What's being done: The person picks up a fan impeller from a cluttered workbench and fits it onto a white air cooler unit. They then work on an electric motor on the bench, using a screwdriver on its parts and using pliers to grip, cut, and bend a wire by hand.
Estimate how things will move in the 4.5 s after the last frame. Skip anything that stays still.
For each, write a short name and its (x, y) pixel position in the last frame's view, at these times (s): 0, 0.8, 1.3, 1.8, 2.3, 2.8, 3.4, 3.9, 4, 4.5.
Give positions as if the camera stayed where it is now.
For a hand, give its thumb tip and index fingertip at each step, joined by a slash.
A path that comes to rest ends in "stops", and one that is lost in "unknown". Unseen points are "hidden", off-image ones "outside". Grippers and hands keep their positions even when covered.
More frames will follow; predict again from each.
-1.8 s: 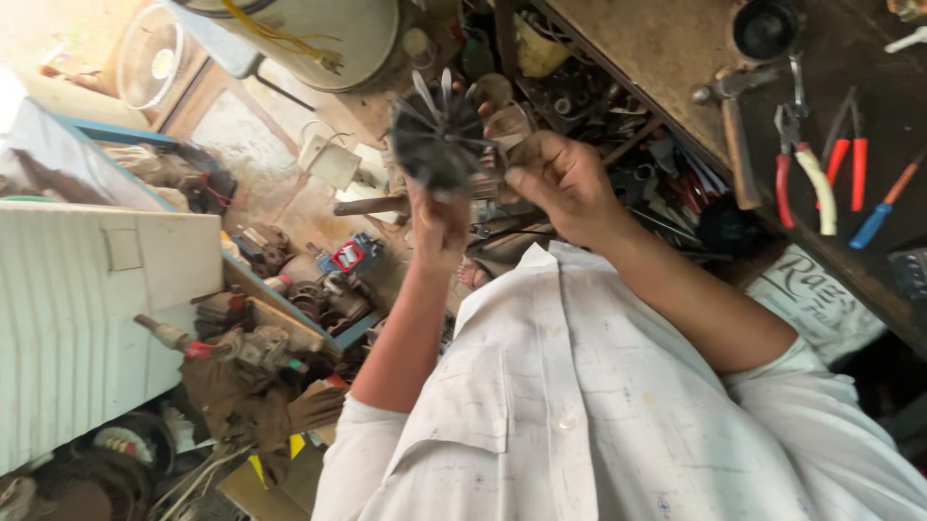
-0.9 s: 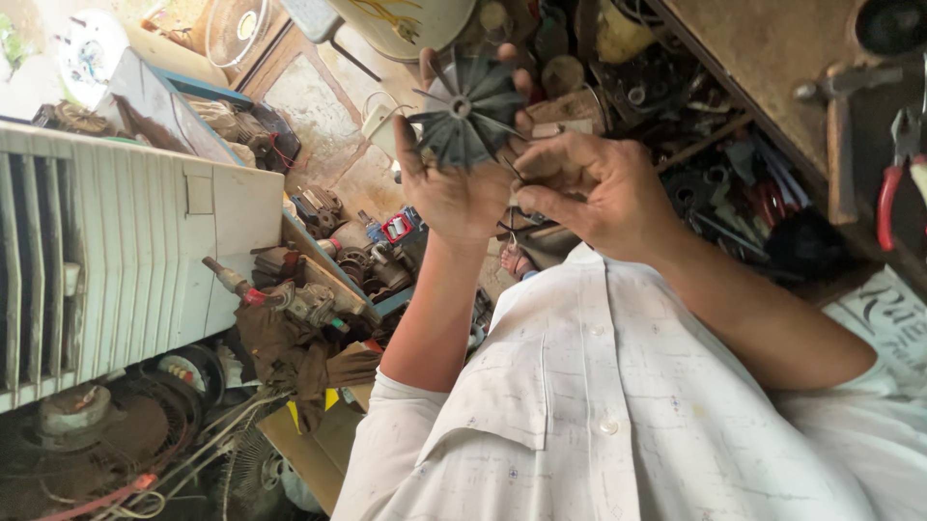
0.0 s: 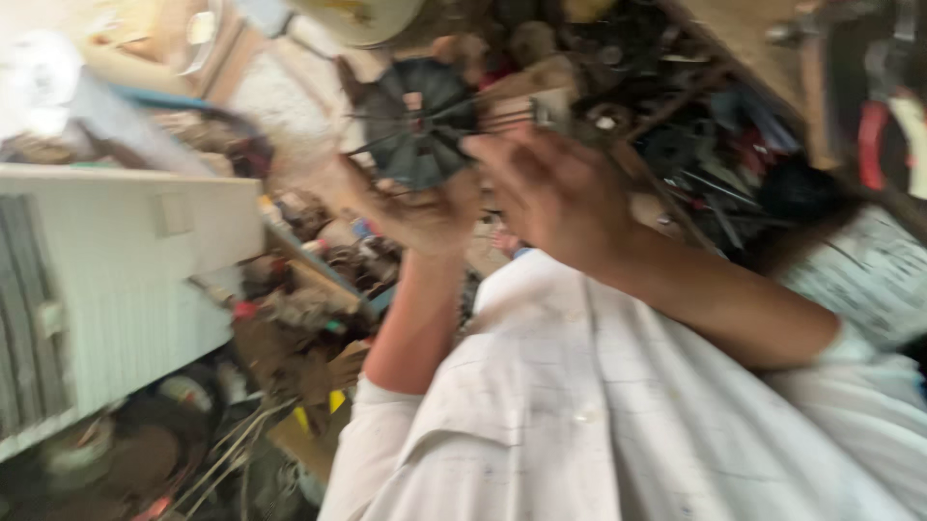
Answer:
black fan impeller: (416, 123) (476, 135) (517, 157) (486, 177) (490, 204) (499, 188) (565, 191) (566, 148) (564, 150) (590, 147)
left hand: (328, 160)/(367, 93) (500, 165)/(430, 183) (447, 151)/(475, 95) (419, 189)/(441, 116) (431, 206)/(488, 179) (433, 183)/(488, 119) (508, 174)/(565, 116) (506, 125)/(550, 82) (507, 130)/(550, 92) (538, 121)/(582, 89)
right hand: (490, 178)/(472, 142) (541, 217)/(522, 166) (567, 214)/(549, 181) (534, 226)/(536, 210) (533, 250)/(531, 243) (531, 223)/(532, 224) (588, 216)/(603, 216) (823, 224)/(823, 220) outside/(920, 271) outside

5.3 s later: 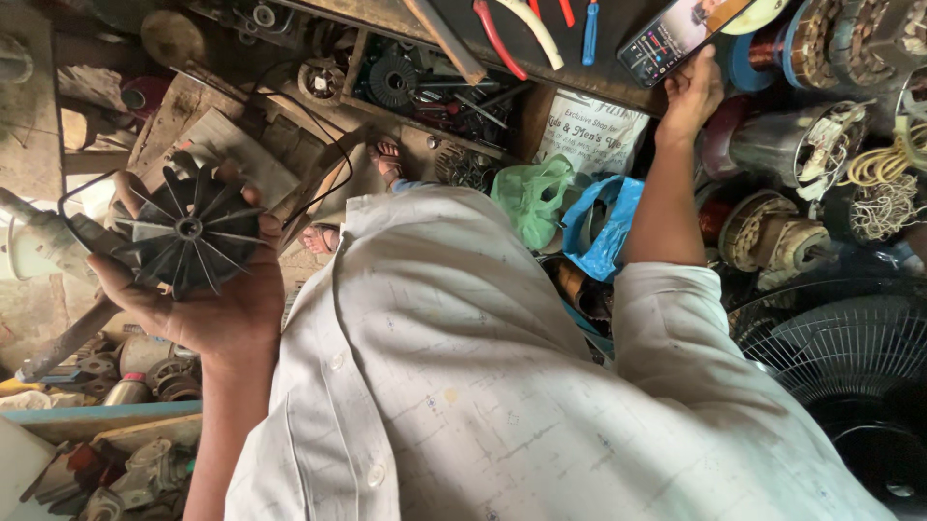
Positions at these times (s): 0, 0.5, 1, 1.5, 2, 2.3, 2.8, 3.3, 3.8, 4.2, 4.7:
black fan impeller: (193, 230) (179, 238) (186, 237) (189, 246) (193, 245) (193, 244) (192, 241) (196, 242) (208, 243) (221, 243) (200, 247)
left hand: (83, 258)/(133, 187) (73, 273)/(117, 192) (72, 268)/(124, 192) (79, 277)/(124, 194) (83, 277)/(129, 193) (78, 273)/(124, 185) (85, 273)/(127, 187) (86, 272)/(131, 183) (105, 273)/(151, 194) (112, 267)/(173, 186) (117, 293)/(108, 205)
right hand: (712, 44)/(694, 48) (644, 82)/(674, 55) (645, 69)/(672, 52) (665, 58)/(686, 37) (706, 47)/(721, 9) (682, 55)/(682, 42) (695, 54)/(707, 20) (676, 51)/(698, 17) (675, 52)/(698, 20) (680, 33)/outside outside

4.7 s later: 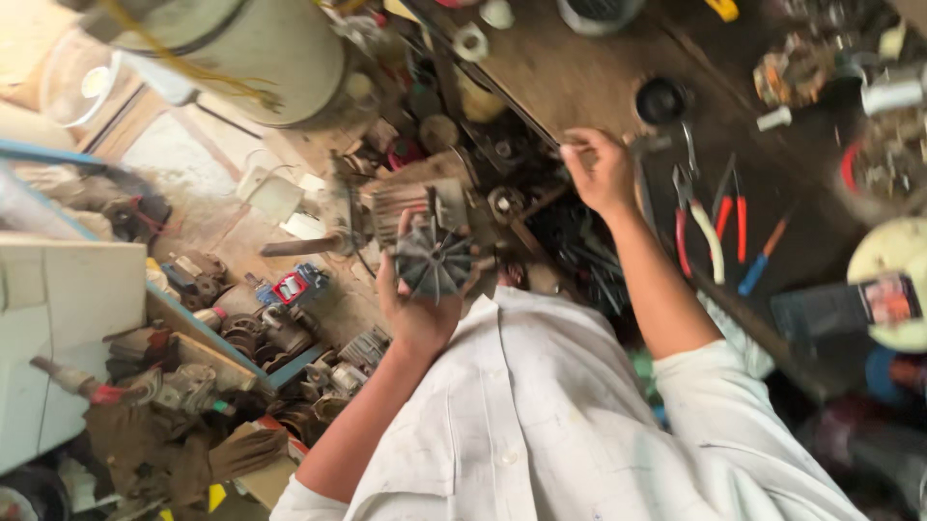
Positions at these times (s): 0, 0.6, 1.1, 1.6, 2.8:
black fan impeller: (433, 262) (361, 373) (340, 261) (442, 223) (408, 228)
red plastic bowl: hidden outside (430, 43) (543, 105) (553, 93)
small round black cup: (660, 101) (660, 101) (660, 101) (660, 101) (560, 65)
left hand: (379, 257)/(406, 210) (350, 398)/(313, 369) (389, 269)/(295, 232) (461, 256)/(439, 185) (434, 248)/(397, 203)
right hand: (565, 146)/(570, 133) outside (470, 83)/(458, 73) (551, 156)/(556, 147) (558, 82)/(573, 63)

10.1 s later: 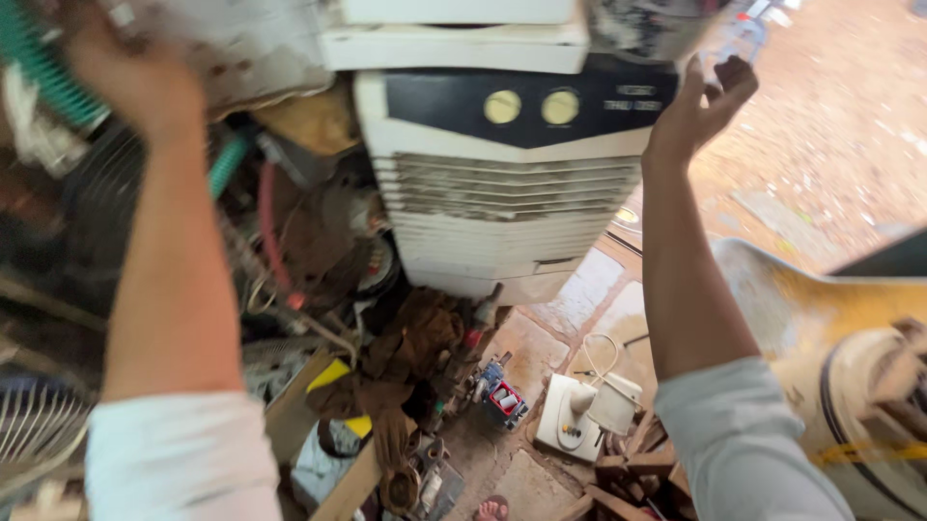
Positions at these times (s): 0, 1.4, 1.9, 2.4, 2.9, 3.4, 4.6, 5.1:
left hand: (147, 2)/outside (486, 470)/(487, 428) outside outside outside outside outside outside
right hand: (702, 43)/(746, 31) outside outside outside outside outside outside outside

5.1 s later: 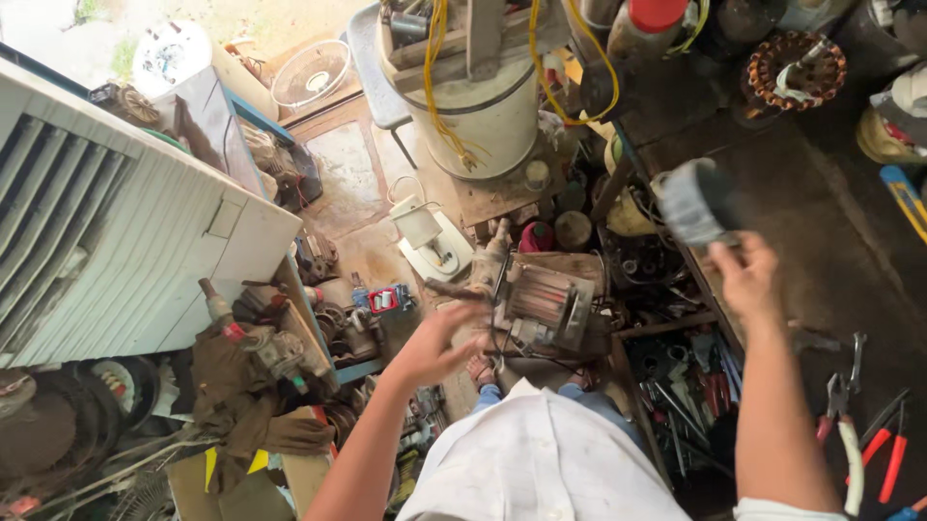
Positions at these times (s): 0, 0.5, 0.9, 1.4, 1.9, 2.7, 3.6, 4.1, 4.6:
grey motor fan cover: (695, 203) (504, 282) (392, 272) (347, 340) (368, 482) (398, 487) (331, 494) (154, 397) (199, 369)
brown rag: (239, 405) (239, 405) (239, 405) (239, 405) (239, 405) outside (255, 477) stops
dark cloth: hidden hidden hidden hidden hidden hidden (164, 257) (167, 351) (226, 309)
left hand: (484, 342)/(489, 314) (439, 301)/(458, 287) (376, 288)/(382, 285) (342, 364)/(351, 351) (383, 500)/(392, 491) (417, 503)/(425, 497) (348, 507)/(359, 500) (213, 409)/(206, 400) (197, 416)/(209, 393)
right hand: (714, 241)/(714, 234) (573, 279)/(544, 284) (506, 274)/(495, 274) (379, 339)/(366, 298) (257, 397)/(232, 367) outside (147, 219)/(144, 195) (192, 409)/(168, 368) (218, 289)/(195, 305)

